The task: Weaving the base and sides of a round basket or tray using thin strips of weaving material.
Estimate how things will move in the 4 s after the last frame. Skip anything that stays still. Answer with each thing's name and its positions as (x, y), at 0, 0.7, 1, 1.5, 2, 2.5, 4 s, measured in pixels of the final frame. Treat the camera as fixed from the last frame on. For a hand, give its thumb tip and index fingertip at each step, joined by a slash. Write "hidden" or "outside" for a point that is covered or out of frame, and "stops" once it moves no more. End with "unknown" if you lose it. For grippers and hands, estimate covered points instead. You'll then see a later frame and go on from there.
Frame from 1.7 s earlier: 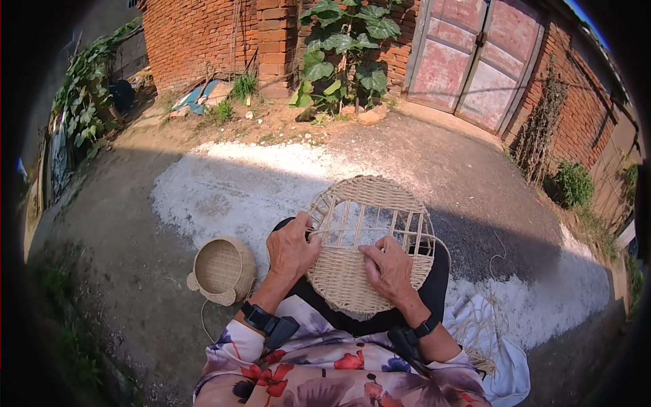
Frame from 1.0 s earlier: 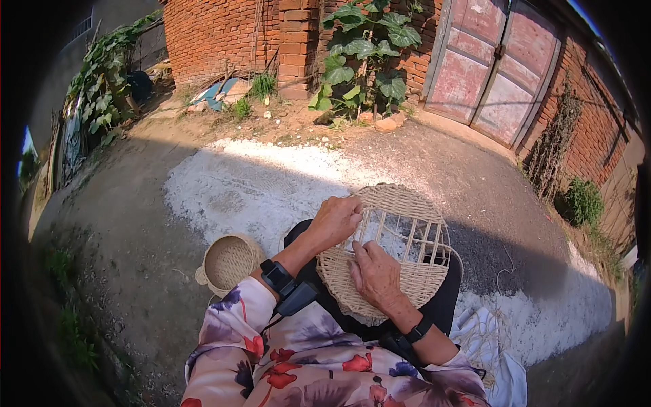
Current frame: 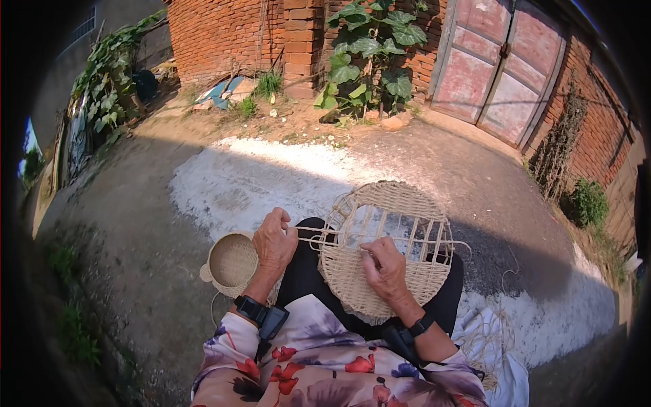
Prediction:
long beige weaving strand: (317, 230) (313, 231) (314, 221) (294, 267) (333, 295) (335, 266) (289, 245)
left hand: (291, 228)/(286, 220) (290, 226)/(291, 211) (304, 222)/(300, 223) (265, 251)/(262, 242) (335, 305)/(336, 293) (323, 265)/(325, 258) (325, 234)/(321, 238)
right hand: (365, 256)/(365, 248) (369, 260)/(366, 251) (376, 256)/(373, 250) (373, 252)/(366, 239) (323, 316)/(316, 265) (340, 274)/(342, 264) (366, 249)/(363, 239)

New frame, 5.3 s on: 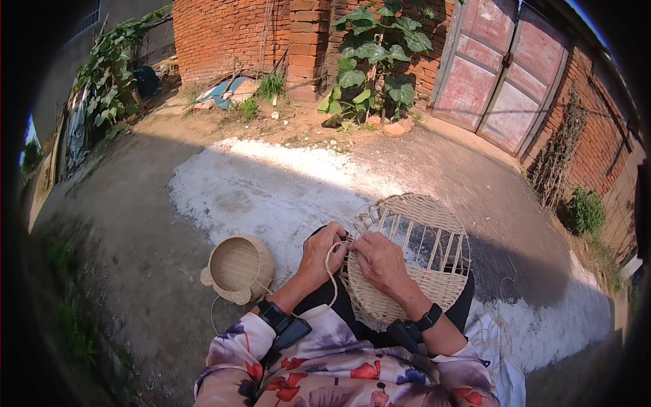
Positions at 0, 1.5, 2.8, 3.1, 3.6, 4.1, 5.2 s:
long beige weaving strand: (329, 263) (315, 256) (321, 258) (322, 256) (316, 257) (314, 243) (370, 250)
left hand: (343, 245)/(340, 235) (341, 249)/(343, 232) (346, 253)/(342, 240) (346, 252)/(341, 239) (347, 252)/(341, 238) (319, 245)/(321, 231) (350, 257)/(350, 250)
right hand: (360, 254)/(354, 247) (358, 244)/(358, 232) (361, 241)/(364, 228) (353, 246)/(356, 236) (362, 263)/(364, 254) (377, 248)/(377, 252) (393, 254)/(386, 266)

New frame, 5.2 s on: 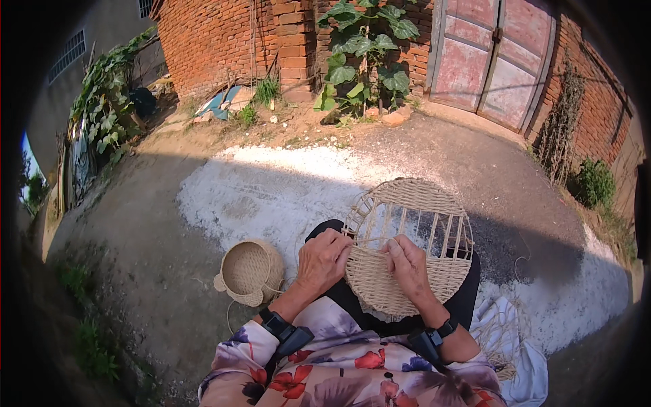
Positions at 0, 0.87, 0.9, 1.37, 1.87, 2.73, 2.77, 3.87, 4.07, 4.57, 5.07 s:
long beige weaving strand: (368, 240) (375, 222) (373, 224) (382, 236) (371, 217) (409, 240) (415, 238) (406, 222) (419, 239) (453, 229) (425, 230)
left hand: (349, 249)/(349, 242) (349, 246)/(350, 241) (349, 246)/(351, 241) (362, 248)/(363, 244) (364, 246)/(365, 244) (364, 249)/(372, 243) (368, 248)/(374, 243) (400, 250)/(399, 248) (398, 251)/(397, 249) (424, 254)/(424, 253) (420, 255)/(420, 251)
right hand: (391, 243)/(386, 255) (391, 231)/(391, 240) (392, 234)/(392, 242) (399, 237)/(397, 245) (382, 218)/(381, 213) (436, 245)/(437, 244) (443, 243)/(440, 247) (408, 236)/(409, 229) (434, 248)/(436, 244) (468, 238)/(467, 243) (428, 241)/(432, 233)

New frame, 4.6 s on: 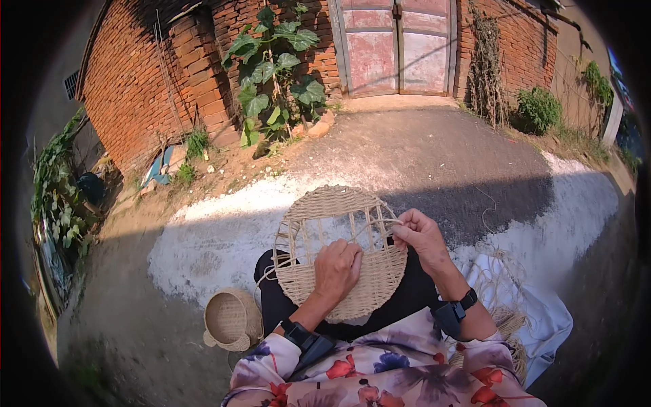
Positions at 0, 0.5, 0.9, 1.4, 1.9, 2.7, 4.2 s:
long beige weaving strand: (376, 221) (353, 231) (397, 233) (399, 229) (394, 229) (401, 235) (403, 239)
left hand: (359, 254)/(358, 253) (357, 255)/(355, 252) (358, 255)/(356, 255) (384, 243)/(387, 233) (386, 235)/(384, 233) (401, 242)/(397, 241) (342, 253)/(341, 250)
right hand: (394, 224)/(396, 228) (361, 240)/(362, 230) (409, 236)/(412, 231) (407, 230)/(411, 230) (399, 231)/(403, 229) (407, 247)/(404, 241) (416, 239)/(420, 236)

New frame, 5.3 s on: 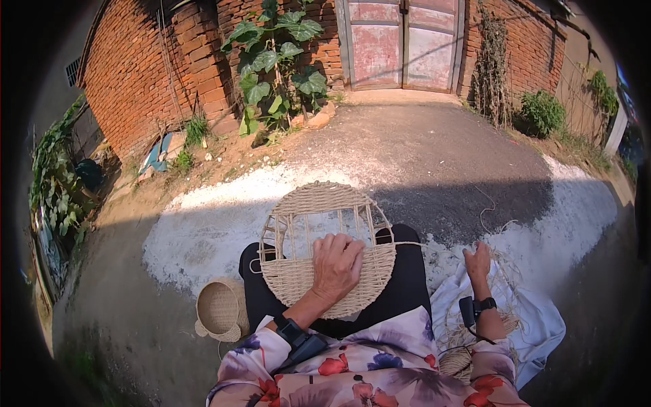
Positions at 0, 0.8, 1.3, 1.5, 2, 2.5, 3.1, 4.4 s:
long beige weaving strand: (412, 243) (389, 234) (392, 230) (391, 232) (405, 220) (419, 242) (407, 248) (391, 225)
left hand: (359, 254)/(362, 247) (389, 253)/(393, 247) (382, 239)/(383, 235) (380, 240)/(382, 231) (376, 244)/(380, 233) (393, 243)/(394, 239) (363, 241)/(356, 242) (364, 239)/(371, 220)
right hand: (465, 251)/(477, 244) (394, 242)/(394, 235) (395, 242)/(394, 237) (394, 247)/(390, 240) (393, 244)/(398, 242) (448, 242)/(448, 232) (437, 270)/(438, 266) (365, 260)/(377, 234)

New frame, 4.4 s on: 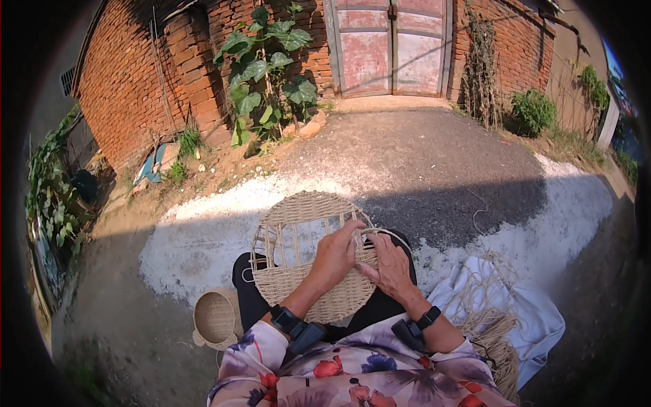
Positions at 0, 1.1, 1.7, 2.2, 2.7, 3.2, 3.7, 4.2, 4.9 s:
long beige weaving strand: (381, 231) (386, 231) (379, 233) (355, 232) (376, 229) (351, 232) (280, 257) (284, 236) (269, 250)
left hand: (355, 245)/(361, 226) (334, 209)/(340, 206) (320, 249)/(322, 237) (283, 250)/(286, 248) (309, 241)/(308, 235) (285, 258)/(279, 248) (252, 266)/(250, 266) (278, 246)/(281, 244) (263, 261)/(259, 247)
right hand: (356, 266)/(368, 240) (338, 272)/(343, 256) (342, 268)/(343, 257) (323, 280)/(313, 261) (310, 279)/(314, 265) (314, 276)/(311, 261) (302, 282)/(292, 264) (286, 280)/(289, 266) (287, 277)/(284, 266)

